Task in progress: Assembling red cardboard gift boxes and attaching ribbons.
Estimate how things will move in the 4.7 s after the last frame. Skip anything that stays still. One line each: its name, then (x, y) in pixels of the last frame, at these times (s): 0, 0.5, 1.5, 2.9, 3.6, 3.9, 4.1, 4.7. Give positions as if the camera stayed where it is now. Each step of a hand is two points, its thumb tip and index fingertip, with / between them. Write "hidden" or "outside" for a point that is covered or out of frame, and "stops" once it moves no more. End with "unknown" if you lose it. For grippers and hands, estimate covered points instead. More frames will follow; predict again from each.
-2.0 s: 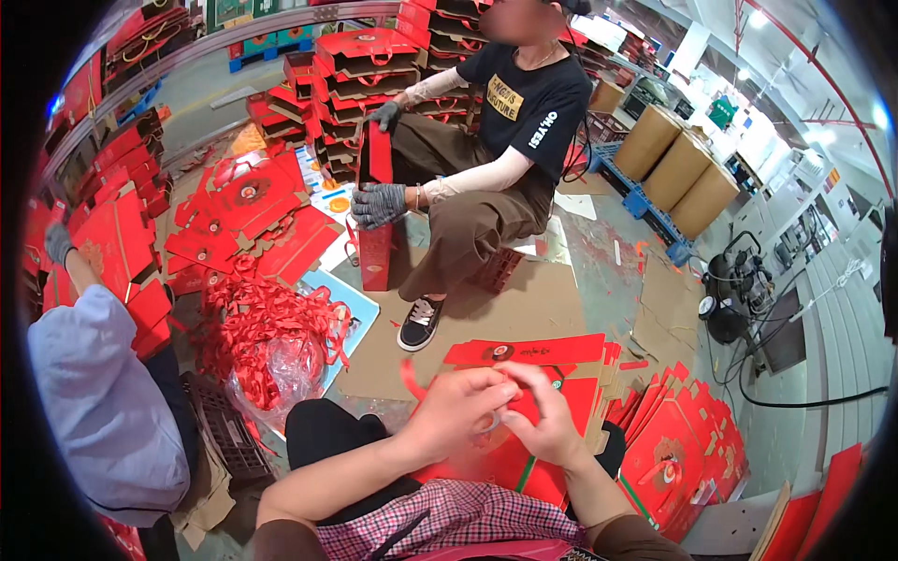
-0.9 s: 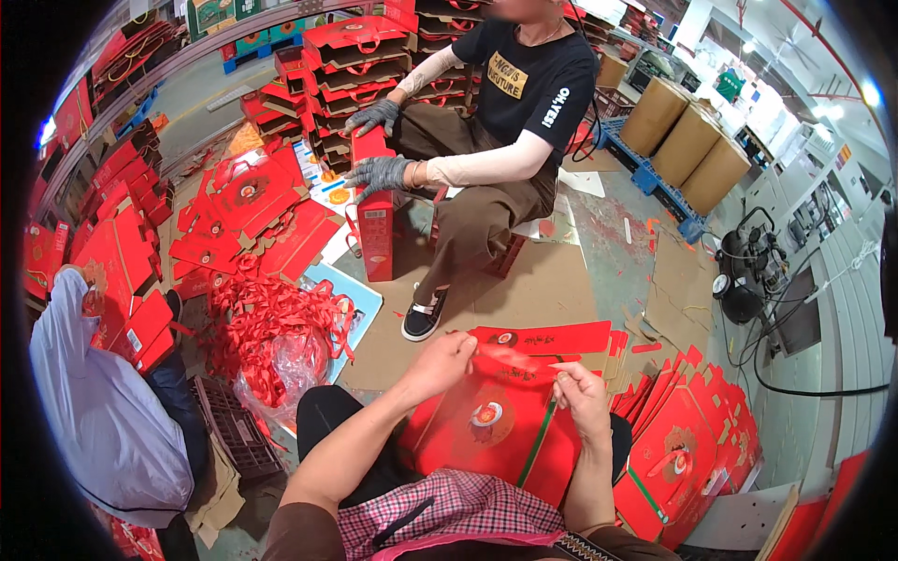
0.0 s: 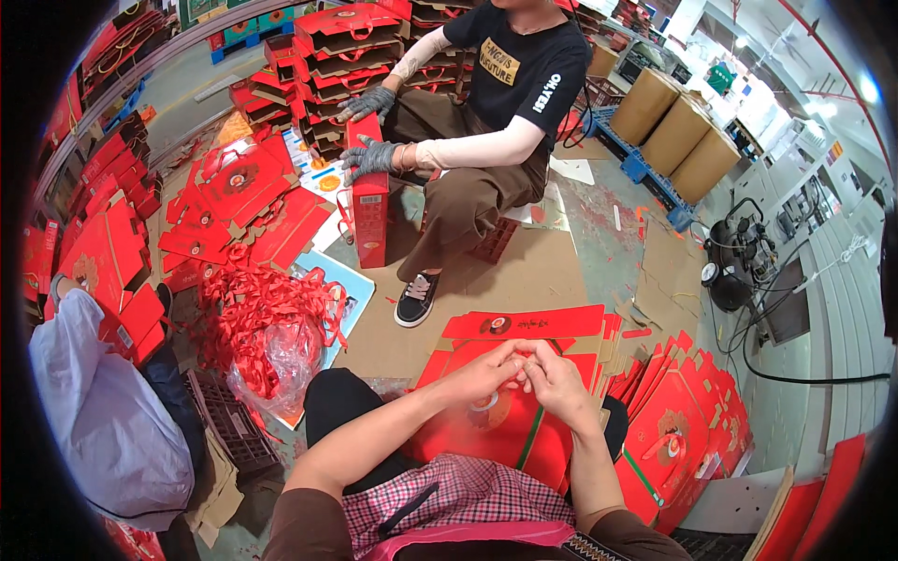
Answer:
flat red gift box with green stripe: (505, 414) (505, 414) (506, 403) (501, 405) (494, 400) (490, 403) stops
red ribbon handle: (522, 359) (512, 367) (503, 359) (504, 353) (432, 374) (428, 375) (428, 379) (428, 398)
left hand: (522, 357)/(536, 349) (516, 367)/(519, 378) (501, 351)/(497, 355) (498, 349)/(490, 352) (509, 361)/(502, 364) (505, 369)/(502, 370) (507, 371)/(502, 374) (504, 386)/(504, 388)
right hand: (530, 365)/(523, 348) (522, 362)/(515, 352) (585, 327)/(601, 323) (549, 325)/(553, 328) (551, 321)/(552, 328) (580, 318)/(560, 325) (584, 340)/(557, 345) (550, 365)/(537, 367)

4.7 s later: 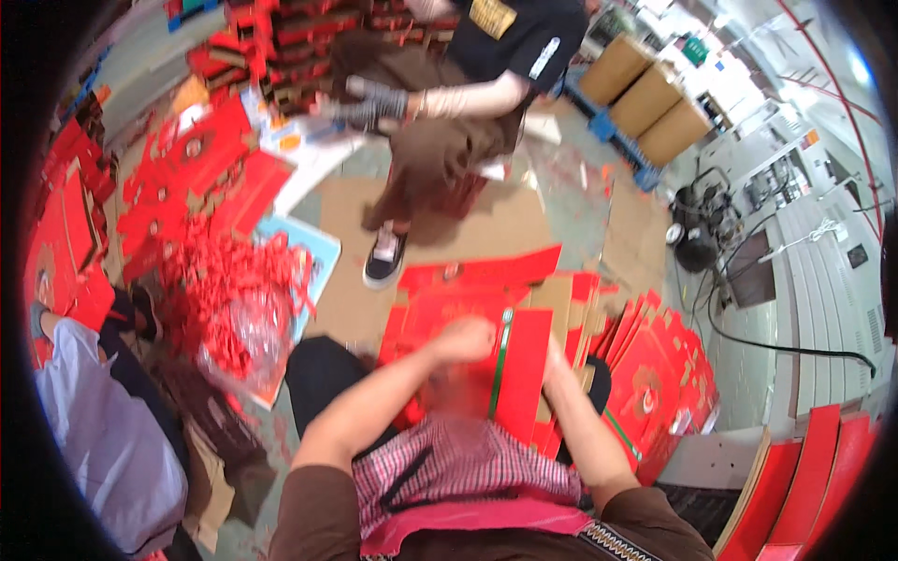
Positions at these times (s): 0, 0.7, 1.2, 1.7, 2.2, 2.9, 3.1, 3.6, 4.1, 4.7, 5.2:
red ribbon handle: (407, 358) (408, 337) (413, 335) (411, 335) (416, 338) (405, 339) (405, 338) (405, 338) (400, 345) (376, 358) (384, 366)
left hand: (484, 341)/(483, 343) (487, 337)/(485, 337) (485, 336)/(484, 336) (486, 336)/(482, 337) (491, 343)/(487, 341) (484, 336)/(478, 337) (484, 337)/(480, 336) (483, 334)/(480, 329) (470, 363)/(471, 357) (269, 367)/(265, 378) (304, 345)/(290, 366)
right hand: (530, 318)/(517, 320) (531, 327)/(515, 327) (539, 324)/(521, 323) (540, 326)/(522, 325) (533, 325)/(514, 326) (521, 327)/(510, 327) (511, 321)/(499, 324) (508, 317)/(498, 319) (513, 327)/(498, 328) (534, 317)/(517, 317) (554, 344)/(520, 335)

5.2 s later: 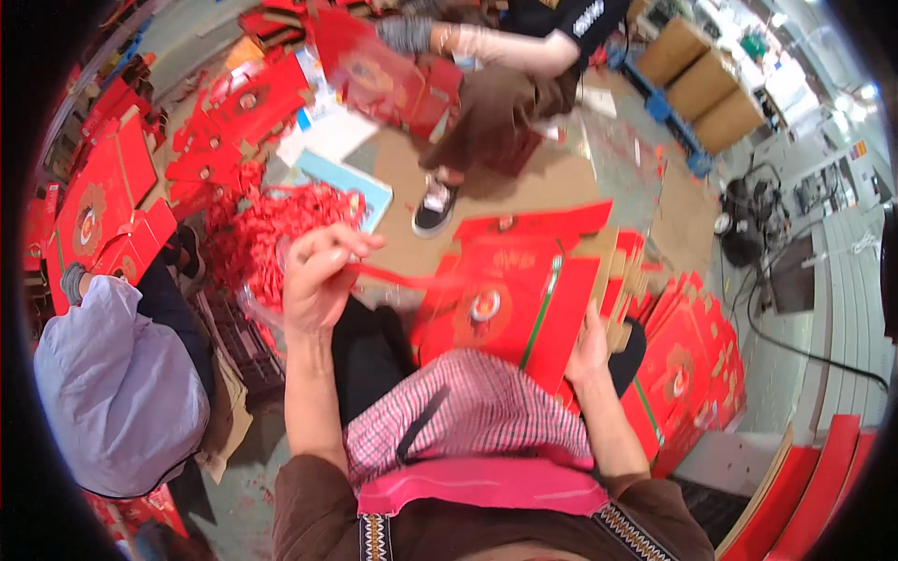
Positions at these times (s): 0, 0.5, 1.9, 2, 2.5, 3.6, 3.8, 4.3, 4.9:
flat red gift box with green stripe: (508, 302) (523, 303) (499, 288) (501, 286) (499, 291) (499, 291) (495, 290) (474, 277) (498, 213)
red ribbon handle: (418, 282) (511, 288) (483, 276) (486, 273) (480, 283) (476, 287) (465, 285) (445, 277) (462, 285)
left hand: (341, 252)/(324, 275) (504, 326)/(499, 334) (499, 328)/(493, 328) (501, 329)/(493, 328) (486, 347)/(487, 345) (485, 354)/(484, 348) (484, 353)/(485, 347) (473, 349)/(471, 349) (297, 199)/(313, 212)
right hand: (591, 297)/(559, 284) (581, 317)/(557, 312) (560, 271)/(528, 271) (561, 276)/(527, 275) (528, 311)/(508, 310) (508, 336)/(498, 341) (507, 334)/(496, 337) (529, 309)/(503, 307) (638, 266)/(626, 255)

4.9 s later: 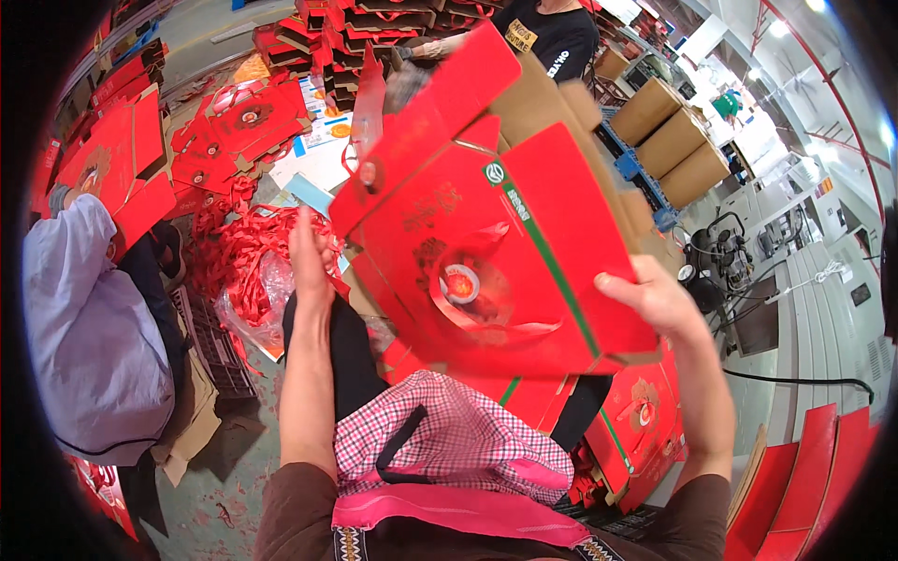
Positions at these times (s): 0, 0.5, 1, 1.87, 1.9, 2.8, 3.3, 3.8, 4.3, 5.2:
flat red gift box with green stripe: (484, 238) (507, 314) (497, 308) (486, 351) stops
red ribbon handle: hidden hidden (408, 342) (404, 343) (404, 344) (419, 333) (418, 330) (417, 336) (423, 324) (432, 321)
left hand: (304, 213)/(316, 227) (379, 249)/(385, 262) (485, 317)/(478, 327) (478, 310)/(480, 313) (479, 311)/(481, 313) (489, 311)/(490, 311) (485, 309)/(485, 309) (489, 308)/(489, 308) (489, 310)/(489, 312) (495, 325)/(494, 321)
right hand: (599, 282)/(589, 277) (618, 309)/(614, 309) (543, 314)/(528, 309) (547, 300)/(532, 299) (549, 296)/(530, 296) (538, 318)/(519, 316) (537, 326)/(520, 321) (533, 325)/(515, 320) (527, 322)/(512, 318) (526, 330)/(512, 329)

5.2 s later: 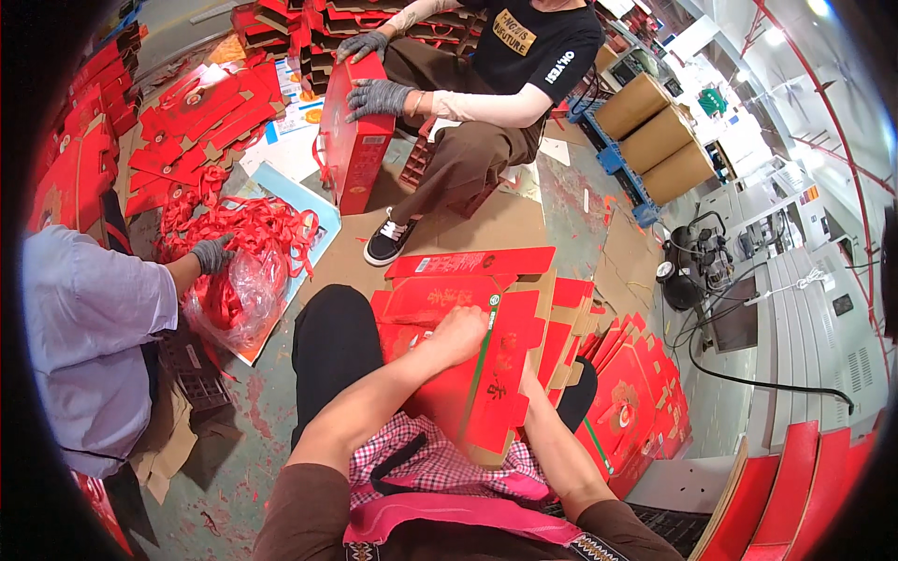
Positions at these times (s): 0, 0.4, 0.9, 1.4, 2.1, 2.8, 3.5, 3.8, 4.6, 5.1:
red ribbon handle: (411, 325) (409, 329) (401, 326) (402, 325) (407, 326) (404, 330) (403, 326) (394, 341) (453, 379) (379, 373)
left hand: (477, 330)/(476, 325) (471, 328)/(471, 326) (474, 318)/(473, 316) (469, 321)/(470, 319) (476, 328)/(475, 322) (469, 323)/(468, 319) (466, 320)/(463, 316) (447, 337)/(446, 333) (430, 422)/(428, 416) (277, 408)/(257, 411)
right hand: (508, 334)/(493, 332) (505, 338)/(490, 336) (501, 340)/(486, 335) (498, 344)/(486, 339) (499, 337)/(488, 331) (508, 329)/(496, 323) (490, 335)/(477, 328) (492, 337)/(478, 331) (505, 353)/(489, 346) unknown

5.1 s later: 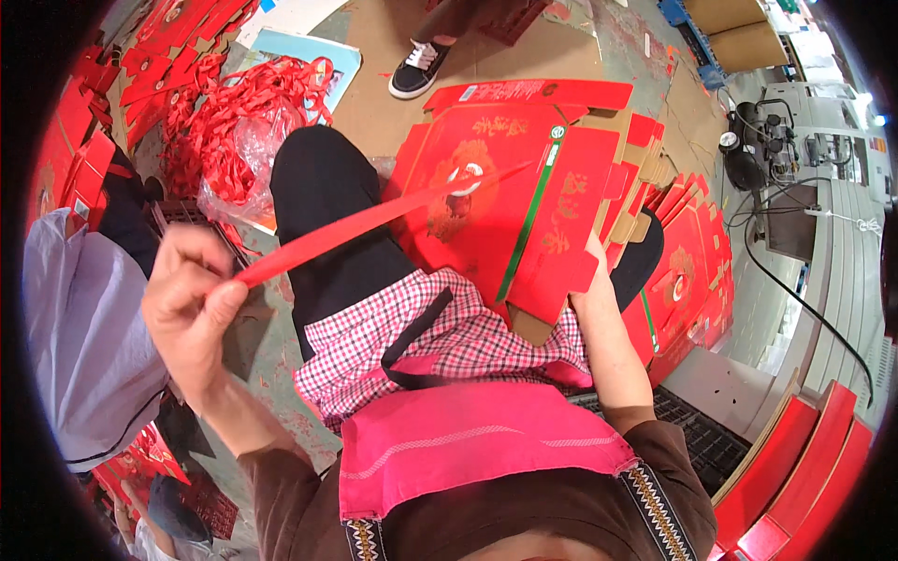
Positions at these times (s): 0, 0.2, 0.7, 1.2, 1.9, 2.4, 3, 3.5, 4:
flat red gift box with green stripe: (511, 198) (514, 201) (515, 201) (515, 201) (514, 201) (508, 196) (509, 195) (500, 183) (511, 179)
red ribbon handle: (382, 213) (438, 205) (466, 197) (464, 197) (460, 196) (459, 196) (459, 192) (440, 189) (445, 196)
left hand: (241, 286)/(224, 295) (377, 213)/(357, 236) (494, 243)/(491, 242) (495, 241)/(493, 239) (492, 254)/(495, 245) (493, 255)/(495, 245) (489, 262)/(485, 253) (491, 255)/(482, 248) (493, 281)/(480, 282)

